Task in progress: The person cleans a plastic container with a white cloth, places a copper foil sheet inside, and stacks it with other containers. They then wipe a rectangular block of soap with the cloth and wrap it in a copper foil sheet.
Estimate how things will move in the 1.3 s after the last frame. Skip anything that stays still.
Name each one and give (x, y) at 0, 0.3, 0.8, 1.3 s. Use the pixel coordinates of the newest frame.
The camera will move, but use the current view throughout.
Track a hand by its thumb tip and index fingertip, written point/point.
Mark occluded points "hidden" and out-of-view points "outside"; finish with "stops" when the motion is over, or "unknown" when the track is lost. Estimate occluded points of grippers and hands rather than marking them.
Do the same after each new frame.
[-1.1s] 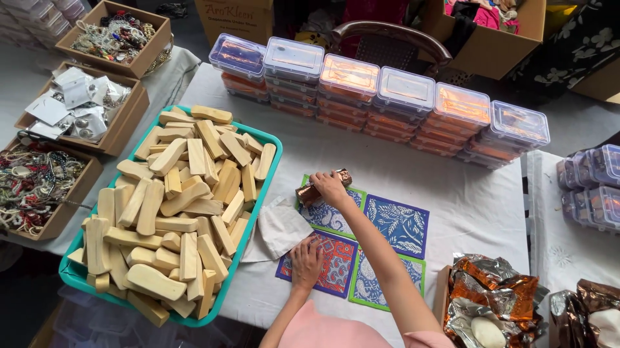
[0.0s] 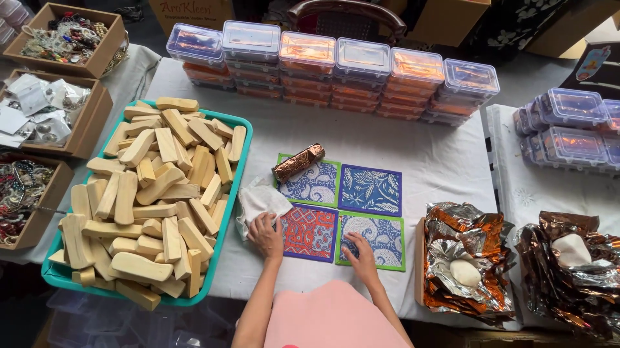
white cloth: (263, 202) (274, 211) (360, 220) (356, 226)
left hand: (278, 217)/(270, 213) (305, 211)/(301, 211) (342, 239)/(340, 228) (224, 167)/(218, 161)
right hand: (343, 247)/(346, 235) (344, 240)/(342, 232) (383, 223)/(368, 212) (381, 224)/(365, 211)

